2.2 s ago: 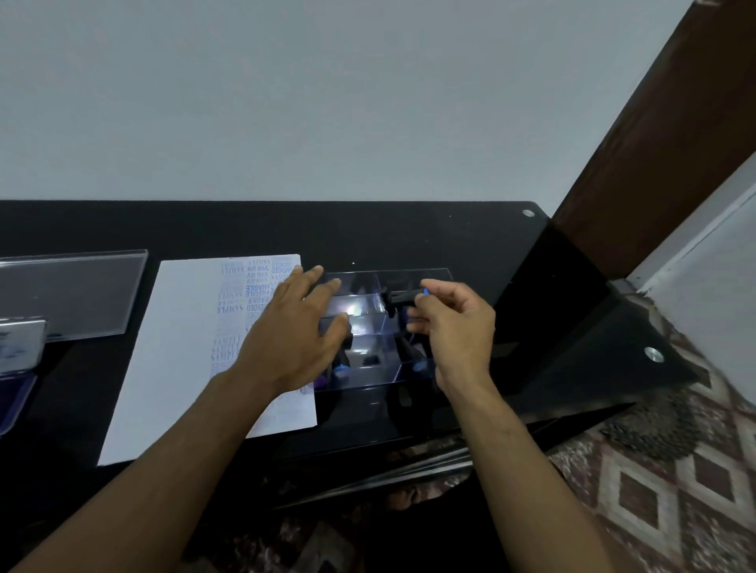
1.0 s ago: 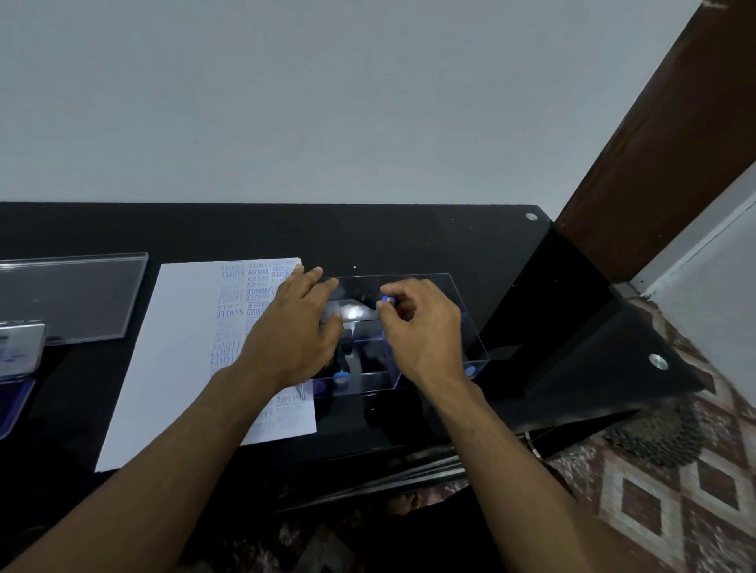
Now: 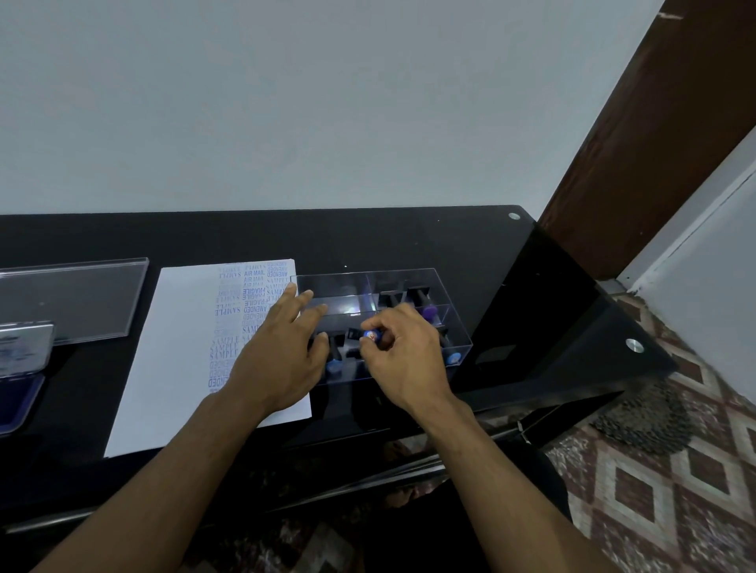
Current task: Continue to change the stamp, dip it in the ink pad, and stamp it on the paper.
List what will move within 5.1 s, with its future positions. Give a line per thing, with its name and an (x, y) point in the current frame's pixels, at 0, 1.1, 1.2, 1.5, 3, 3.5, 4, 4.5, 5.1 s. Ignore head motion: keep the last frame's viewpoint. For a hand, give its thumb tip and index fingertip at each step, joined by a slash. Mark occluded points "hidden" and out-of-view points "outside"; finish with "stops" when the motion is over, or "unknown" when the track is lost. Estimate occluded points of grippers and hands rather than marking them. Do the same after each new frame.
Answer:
black rubber stamp with blue cap: (361, 336) (341, 361) stops
black rubber stamp with blue cap: (401, 348) (401, 348) (401, 348) (401, 348) (400, 354) (401, 339) (409, 321) (347, 310) (113, 345)
left hand: (321, 330)/(323, 301) (334, 329)/(333, 304) (344, 331)/(343, 304) (366, 329)/(362, 307) (366, 337)/(361, 313) (366, 336)/(362, 314) (367, 336)/(362, 312) (305, 330)/(304, 298) (48, 391)/(41, 351)
right hand: (367, 336)/(366, 331) (397, 318)/(390, 311) (411, 319)/(405, 312) (428, 325)/(418, 320) (403, 339)/(392, 348) (394, 337)/(396, 335) (401, 315)/(401, 309) (338, 302)/(342, 293) (92, 348)/(96, 332)

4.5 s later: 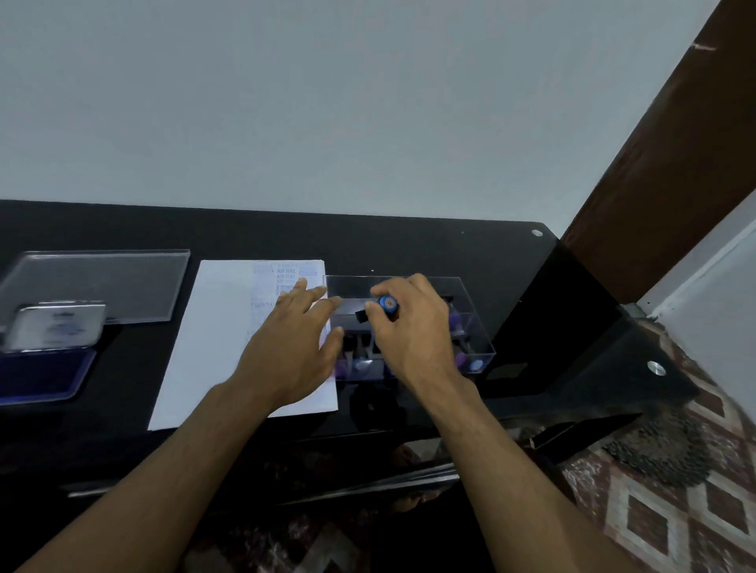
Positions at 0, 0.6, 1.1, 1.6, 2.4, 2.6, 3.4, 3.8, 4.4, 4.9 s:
black rubber stamp with blue cap: (378, 310) (163, 327) (16, 352) outside outside outside outside outside outside (126, 328)
left hand: (336, 327)/(336, 296) (104, 364)/(98, 328) outside outside outside outside outside outside outside (80, 363)/(73, 326)
right hand: (371, 301)/(375, 294) (147, 327)/(150, 313) (7, 347)/(4, 334) outside outside outside outside outside outside (114, 319)/(112, 305)

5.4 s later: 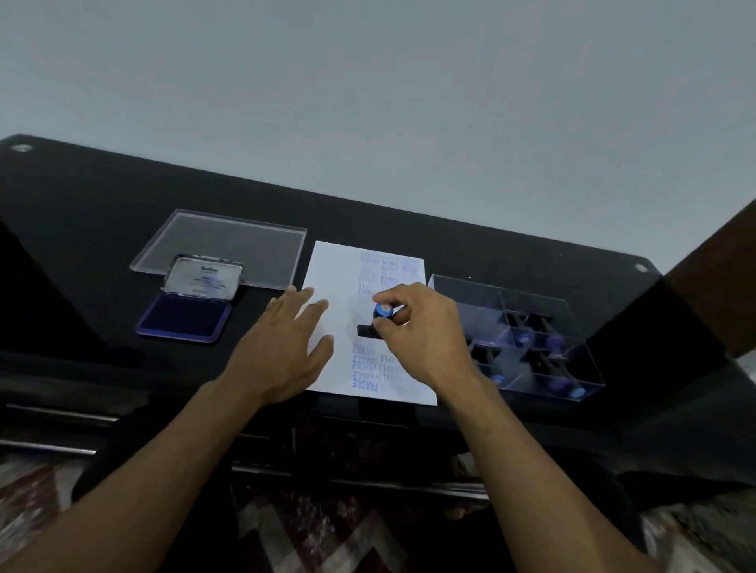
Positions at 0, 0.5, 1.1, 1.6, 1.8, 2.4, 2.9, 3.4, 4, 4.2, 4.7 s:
black rubber stamp with blue cap: (378, 320) (352, 357) (338, 367) (336, 369) (336, 370) (337, 370) (336, 369) (371, 335) (372, 335) (372, 336) (334, 318)
left hand: (328, 335)/(323, 301) (311, 349)/(313, 316) (308, 351)/(309, 321) (307, 351)/(310, 321) (307, 352)/(308, 321) (308, 352)/(309, 321) (308, 351)/(310, 320) (306, 351)/(309, 319) (307, 349)/(309, 317) (306, 350)/(308, 318) (274, 331)/(269, 295)
right hand: (383, 314)/(376, 298) (353, 351)/(349, 332) (336, 363)/(333, 342) (333, 367)/(332, 349) (331, 369)/(331, 350) (330, 368)/(330, 350) (333, 368)/(332, 352) (384, 325)/(387, 313) (387, 328)/(389, 315) (386, 329)/(389, 316) (347, 308)/(350, 295)

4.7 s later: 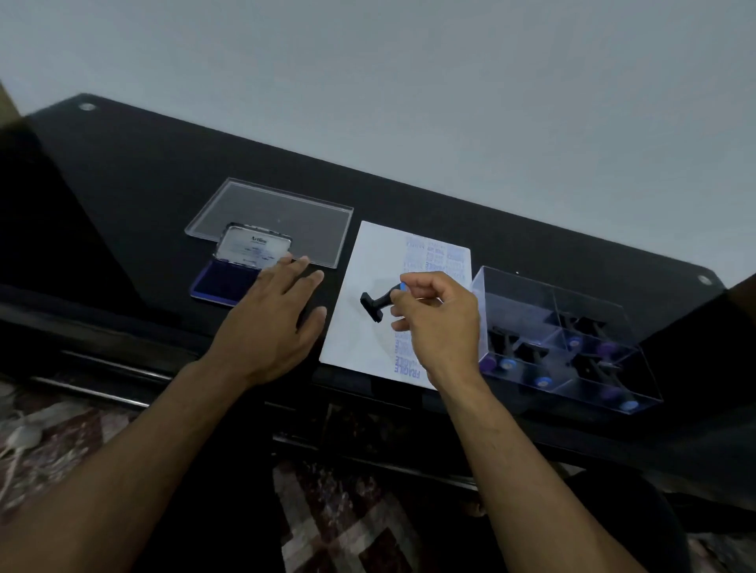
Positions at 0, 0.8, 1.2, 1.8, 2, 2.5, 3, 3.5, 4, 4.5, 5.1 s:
black rubber stamp with blue cap: (384, 300) (220, 258) (218, 270) (217, 270) (218, 271) (218, 269) (218, 270) (217, 269) (292, 272) (390, 315) (384, 340)
left hand: (323, 307)/(318, 270) (189, 298)/(177, 269) (188, 295)/(179, 269) (189, 294)/(180, 270) (188, 295)/(180, 270) (188, 294)/(180, 269) (188, 294)/(180, 269) (188, 295)/(180, 269) (253, 290)/(244, 257) (358, 317)/(356, 280) (359, 328)/(359, 296)
right hand: (399, 292)/(403, 278) (227, 250)/(223, 248) (221, 262)/(215, 253) (220, 263)/(216, 259) (219, 262)/(215, 255) (220, 256)/(216, 246) (218, 261)/(216, 256) (218, 256)/(215, 245) (291, 268)/(290, 249) (390, 306)/(389, 290) (384, 331)/(385, 314)

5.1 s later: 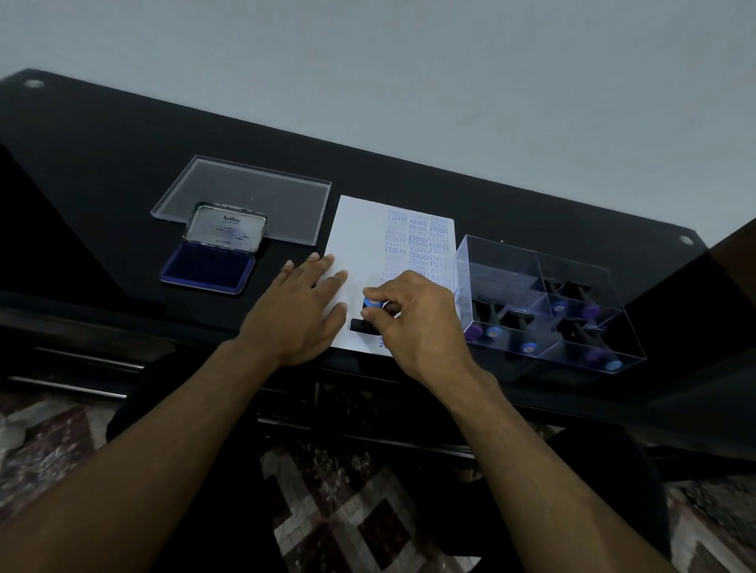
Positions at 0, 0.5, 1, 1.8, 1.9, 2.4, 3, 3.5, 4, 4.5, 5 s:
black rubber stamp with blue cap: (367, 315) (365, 318) (365, 319) (365, 318) (365, 318) (365, 318) (401, 297) (399, 293) (291, 253) (193, 239) (187, 249)
left hand: (341, 304)/(341, 273) (342, 305)/(341, 272) (342, 305)/(341, 273) (343, 305)/(341, 272) (343, 305)/(341, 272) (343, 305)/(342, 271) (341, 304)/(340, 272) (339, 294)/(339, 258) (231, 273)/(222, 243) (162, 283)/(146, 255) (162, 283)/(151, 255)
right hand: (366, 306)/(366, 288) (364, 309)/(363, 295) (362, 313)/(364, 303) (361, 310)/(363, 302) (361, 312)/(363, 301) (361, 310)/(363, 300) (420, 287)/(420, 276) (417, 282)/(417, 271) (300, 240)/(303, 227) (194, 232)/(193, 219) (188, 239)/(183, 233)

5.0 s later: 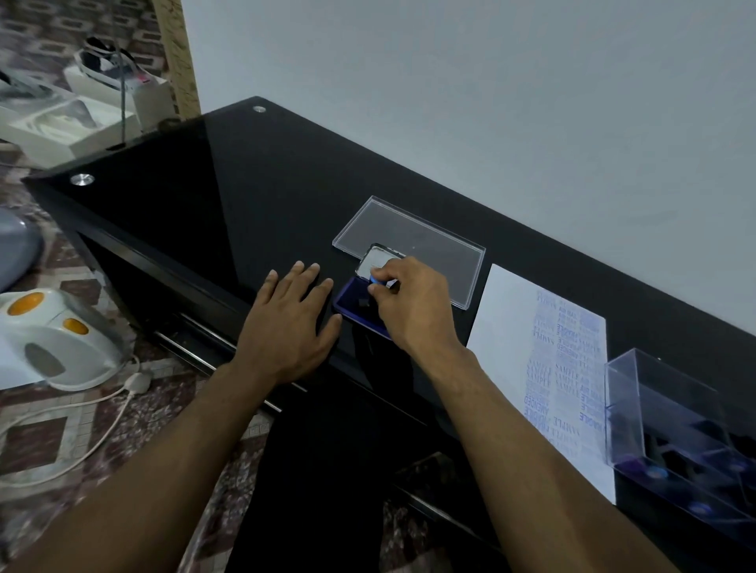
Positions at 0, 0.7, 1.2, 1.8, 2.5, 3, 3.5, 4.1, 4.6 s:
black rubber stamp with blue cap: (370, 291) (370, 290) (372, 292) (441, 308) (541, 387) (532, 400) (528, 402) (524, 401) (522, 402)
left hand: (339, 314)/(327, 280) (338, 312)/(326, 280) (340, 312)/(326, 280) (377, 314)/(364, 273) (501, 367)/(498, 320) (492, 375)/(492, 338) (482, 366)/(488, 335) stops
right hand: (375, 282)/(371, 275) (375, 282)/(370, 284) (377, 282)/(372, 286) (445, 298)/(446, 280) (547, 382)/(548, 359) (538, 393)/(537, 369) (532, 392)/(532, 372) (527, 387)/(524, 373) (528, 391)/(520, 388)

